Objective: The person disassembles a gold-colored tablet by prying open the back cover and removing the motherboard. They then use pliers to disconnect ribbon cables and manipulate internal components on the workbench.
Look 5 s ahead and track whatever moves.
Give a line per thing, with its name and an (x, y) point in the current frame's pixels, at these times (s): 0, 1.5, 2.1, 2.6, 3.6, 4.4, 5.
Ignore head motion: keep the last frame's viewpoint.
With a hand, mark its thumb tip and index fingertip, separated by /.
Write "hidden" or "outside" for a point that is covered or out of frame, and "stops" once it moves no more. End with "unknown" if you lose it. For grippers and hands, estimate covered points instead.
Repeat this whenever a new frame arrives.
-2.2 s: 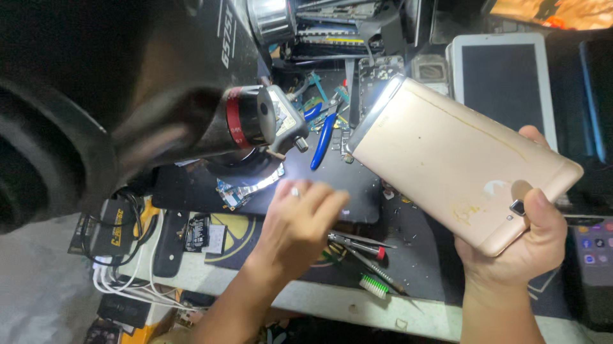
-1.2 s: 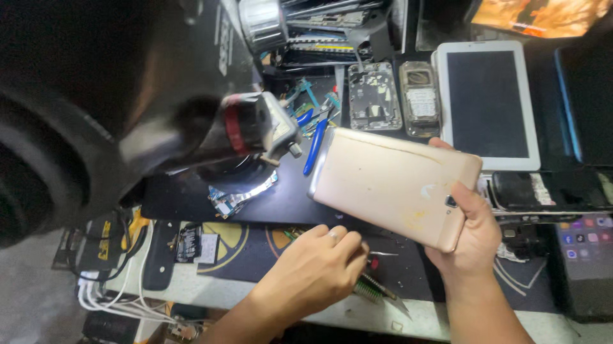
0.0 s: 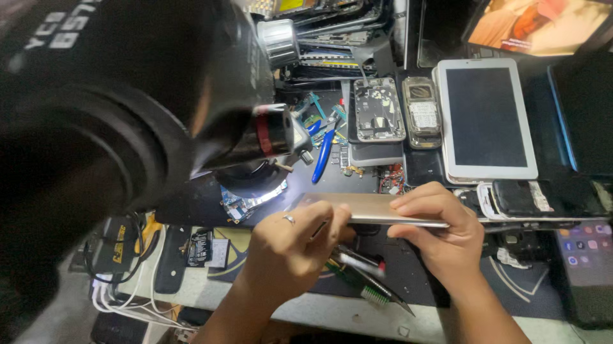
gold tablet: (369, 209) (367, 212) (369, 212) (371, 215) (363, 223) (376, 192) (386, 198)
thin metal pry tool: (330, 247) (283, 248) (298, 271) (318, 288) (298, 280) (271, 253) (276, 257)
left hand: (338, 231)/(343, 207) (334, 239)/(327, 231) (350, 248)/(340, 241) (347, 270)/(334, 264) (327, 240)/(305, 244) (293, 247)/(277, 235) (305, 230)/(298, 222)
right hand: (390, 231)/(403, 212) (395, 225)/(407, 216) (392, 228)/(405, 221) (394, 228)/(417, 213) (386, 221)/(420, 175) (421, 215)/(440, 149) (427, 206)/(448, 156)

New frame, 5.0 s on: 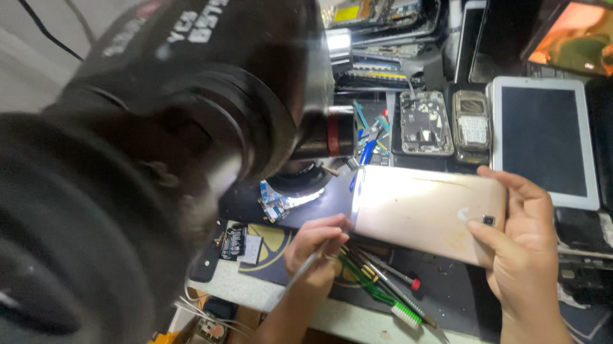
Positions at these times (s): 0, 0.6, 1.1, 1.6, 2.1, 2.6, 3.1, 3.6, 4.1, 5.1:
gold tablet: (428, 214) (428, 212) (428, 208) (412, 219) (410, 225) (414, 227) (411, 225) (415, 227) (415, 233) (417, 223)
thin metal pry tool: (312, 260) (330, 266) (333, 267) (321, 245) (314, 240) (336, 243) (301, 219) (299, 223) (298, 228) (307, 244)
left hand: (342, 236)/(337, 228) (355, 240)/(347, 233) (355, 239)/(349, 235) (341, 230)/(332, 227) (335, 220)/(330, 215) (349, 221)/(345, 219) (320, 211)/(319, 208) (313, 219)/(311, 217) (309, 225)/(306, 222) (337, 231)/(333, 217)
right hand: (472, 226)/(501, 177) (472, 209)/(494, 178) (471, 211)/(488, 175) (462, 242)/(475, 182) (456, 235)/(458, 177) (454, 216)/(457, 187) (441, 215)/(455, 189) (445, 220)/(467, 194) (446, 222)/(465, 198) (457, 207)/(459, 188)

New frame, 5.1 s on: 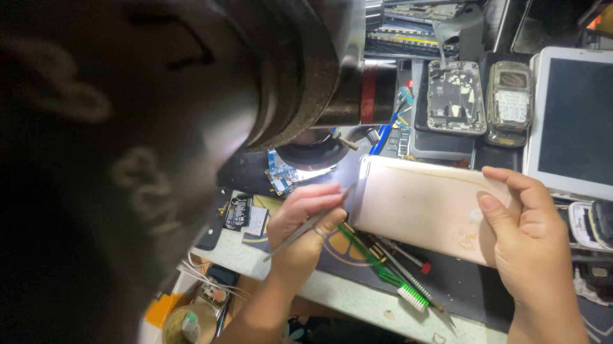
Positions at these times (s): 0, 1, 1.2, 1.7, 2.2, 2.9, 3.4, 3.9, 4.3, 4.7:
gold tablet: (433, 210) (538, 206) outside outside outside (451, 230) (429, 224) (433, 212) (433, 209) (433, 207)
thin metal pry tool: (308, 226) (367, 269) (426, 283) (372, 230) (370, 272) (297, 301) (299, 244) (361, 302) (378, 287) (382, 283)
left hand: (343, 214)/(340, 197) (389, 223)/(389, 214) (457, 239)/(464, 230) (417, 219)/(422, 212) (434, 264)/(435, 248) (359, 258)/(343, 252) (362, 215)/(356, 212) (441, 264)/(432, 252) (457, 249)/(448, 242) (457, 241)/(448, 236)
right hand: (483, 196)/(487, 175) (556, 287)/outside (599, 264)/outside outside outside (439, 230)/(502, 201) (452, 238)/(452, 211) (447, 225)/(454, 207) (449, 224)/(454, 208) (451, 221)/(457, 208)

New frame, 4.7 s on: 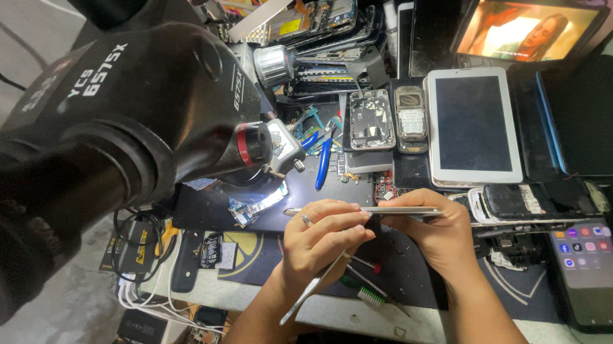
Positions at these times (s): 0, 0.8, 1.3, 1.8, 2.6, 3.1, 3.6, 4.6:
thin metal pry tool: (320, 277) (344, 292) (351, 290) (330, 265) (323, 193) (321, 230) (303, 243) (329, 290)
left hand: (373, 232)/(361, 229) (380, 232)/(366, 240) (381, 226)/(366, 241) (378, 230)/(372, 231) (378, 217)/(361, 213) (370, 228)/(364, 218) (352, 237)/(344, 227) (366, 232)/(358, 236)

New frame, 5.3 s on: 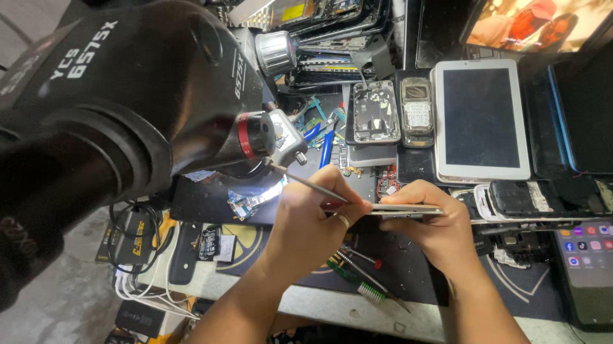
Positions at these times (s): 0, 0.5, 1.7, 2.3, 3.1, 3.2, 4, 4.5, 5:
gold tablet: (369, 209) (367, 214) (372, 199) (368, 198) (370, 195) (368, 194) stops
thin metal pry tool: (318, 188) (314, 193) (324, 217) (331, 201) (314, 232) (310, 228) (283, 243) (295, 251) (319, 284)
left hand: (364, 203)/(351, 201) (363, 208)/(346, 207) (368, 203)/(360, 204) (353, 196)/(344, 201) (356, 207)/(354, 208) (354, 208)/(349, 205) (335, 219)/(325, 215) (342, 215)/(338, 217) (357, 219)/(343, 222)
right hand: (386, 225)/(389, 204) (389, 215)/(394, 203) (374, 216)/(376, 204) (371, 214)/(374, 202) (366, 214)/(372, 197) (367, 215)/(372, 197) (362, 219)/(371, 199) stops

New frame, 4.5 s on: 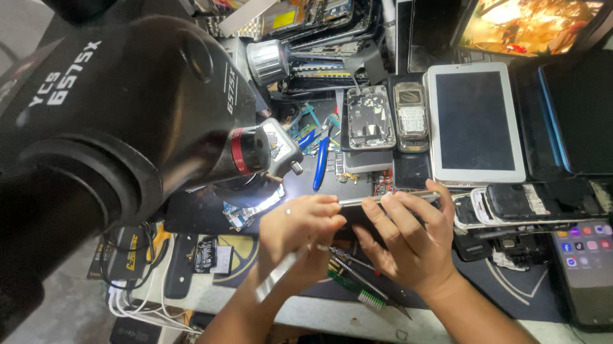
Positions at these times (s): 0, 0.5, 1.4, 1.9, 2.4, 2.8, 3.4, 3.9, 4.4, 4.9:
gold tablet: (358, 202) (359, 200) (367, 207) (374, 202) (364, 200) (361, 198) (363, 204) (372, 203) (384, 200) (373, 199)
thin metal pry tool: (289, 262) (316, 296) (318, 221) (305, 194) (282, 214) (269, 249) (266, 204) (264, 222) (268, 225) (227, 240)
left hand: (337, 222)/(333, 225) (352, 226)/(338, 231) (360, 209)/(345, 214) (359, 196)/(341, 201) (338, 206)/(325, 203) (321, 223)/(315, 220) (321, 205)/(303, 207) (324, 215)/(308, 214) (323, 218)/(308, 216) (279, 222)/(265, 221)
right hand: (359, 225)/(367, 207) (360, 226)/(370, 206) (358, 220)/(368, 212) (363, 217)/(369, 209) (362, 216)/(361, 204) (362, 215)/(364, 201) (361, 219)/(362, 210) (347, 232)/(349, 210) (337, 230)/(338, 215) (331, 226)/(333, 212)

